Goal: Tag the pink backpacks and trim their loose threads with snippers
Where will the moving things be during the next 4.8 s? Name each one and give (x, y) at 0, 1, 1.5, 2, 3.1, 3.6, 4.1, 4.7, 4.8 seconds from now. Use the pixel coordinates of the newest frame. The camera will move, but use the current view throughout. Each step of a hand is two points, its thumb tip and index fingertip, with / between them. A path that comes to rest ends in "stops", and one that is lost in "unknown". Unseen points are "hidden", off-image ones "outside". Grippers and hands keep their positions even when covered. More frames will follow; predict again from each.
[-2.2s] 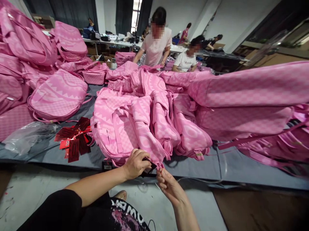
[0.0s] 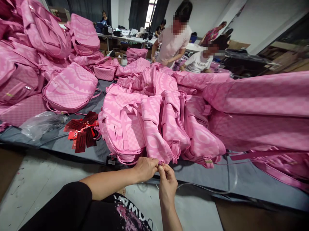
black and red hang tag set: hidden hidden hidden hidden (89, 132) (82, 136) (107, 110) (137, 130) (142, 134)
pink patterned backpack: (174, 124) (174, 124) (174, 124) (174, 124) (174, 124) (174, 124) (173, 117) (173, 118) (174, 119)
left hand: (156, 168)/(156, 168) (155, 169)/(156, 168) (154, 168)/(156, 167) (155, 168)/(155, 167) (89, 130)/(89, 131) (80, 132)/(80, 135) (119, 114)/(121, 113) (162, 132)/(163, 134) (165, 135)/(164, 137)
right hand: (160, 166)/(159, 168) (158, 168)/(160, 169) (158, 166)/(160, 168) (155, 166)/(157, 167) (93, 131)/(94, 134) (97, 112)/(97, 114) (165, 138)/(163, 138) (181, 143)/(175, 141) (180, 144)/(174, 141)

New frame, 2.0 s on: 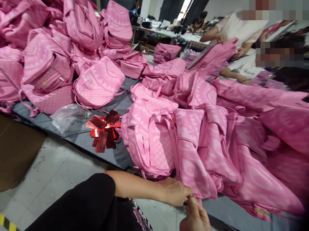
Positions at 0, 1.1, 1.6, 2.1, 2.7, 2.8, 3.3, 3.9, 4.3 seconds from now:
black and red hang tag set: hidden (113, 136) (107, 139) (160, 132) (188, 161) (193, 167) (212, 186) (253, 195) (239, 192)
pink patterned backpack: (218, 144) (218, 144) (218, 144) (218, 142) (213, 141) (216, 143) (217, 144) (224, 144) (224, 144)
left hand: (188, 200)/(186, 197) (110, 131)/(110, 132) (102, 132)/(102, 134) (159, 131)/(162, 130) (206, 161)/(204, 162) (209, 164)/(205, 165) (231, 187)/(219, 177) (242, 182)/(231, 174) (221, 176)/(223, 177)
right hand: (189, 198)/(188, 197) (118, 137)/(118, 138) (123, 115)/(122, 116) (218, 175)/(211, 171) (231, 182)/(219, 174) (229, 182)/(218, 174) (229, 186)/(219, 181) (235, 187)/(231, 192) (239, 192)/(232, 190)

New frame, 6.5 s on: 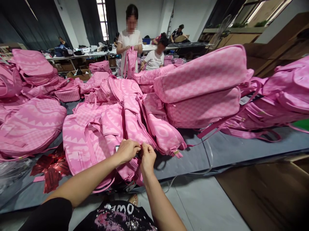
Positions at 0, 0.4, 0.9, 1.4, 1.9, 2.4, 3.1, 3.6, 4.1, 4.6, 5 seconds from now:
black and red hang tag set: (121, 150) (119, 150) (120, 148) (119, 148) (127, 144) (130, 140) (133, 137) (136, 138) hidden hidden hidden
left hand: (140, 148)/(140, 151) (139, 148)/(138, 149) (139, 149)/(137, 148) (139, 149)/(138, 149) (141, 149)/(140, 147) (142, 150)/(141, 148) (141, 149)/(141, 148) (142, 149)/(141, 145) (49, 161)/(49, 162) unknown

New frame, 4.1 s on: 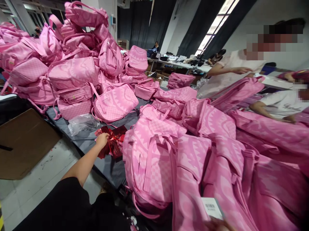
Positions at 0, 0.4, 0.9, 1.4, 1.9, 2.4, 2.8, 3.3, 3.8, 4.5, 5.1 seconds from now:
black and red hang tag set: hidden hidden hidden (112, 129) (125, 126) outside outside outside outside outside outside
pink patterned backpack: (275, 199) (275, 199) (275, 199) (275, 199) (275, 199) (275, 199) (244, 207) (265, 228) outside stops

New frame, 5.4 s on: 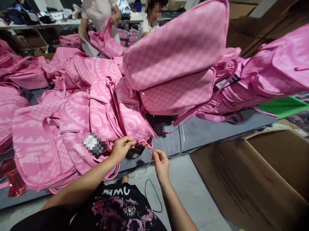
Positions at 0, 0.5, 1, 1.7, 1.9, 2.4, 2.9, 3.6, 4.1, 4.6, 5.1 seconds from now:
left hand: (134, 143)/(135, 143) (137, 142)/(135, 143) (136, 143)/(135, 145) (140, 150)/(143, 150) (138, 148)/(141, 149) (138, 151)/(138, 151) (136, 150)/(136, 150) (139, 150)/(139, 148) stops
right hand: (152, 151)/(154, 152) (150, 138)/(150, 138) (151, 137)/(152, 139) (142, 147)/(143, 151) (142, 148)/(142, 152) (141, 149)/(142, 154) (140, 148)/(140, 152) (140, 147)/(141, 152) (139, 148)/(140, 150) (138, 146)/(140, 144) (137, 146)/(140, 144)

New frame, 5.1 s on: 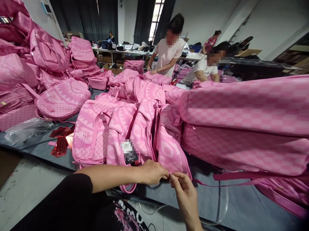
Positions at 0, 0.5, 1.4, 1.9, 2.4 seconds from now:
pink patterned backpack: (145, 130) (145, 130) (144, 133) (144, 134) (140, 138)
pink patterned backpack: (171, 142) (171, 142) hidden hidden (171, 151)

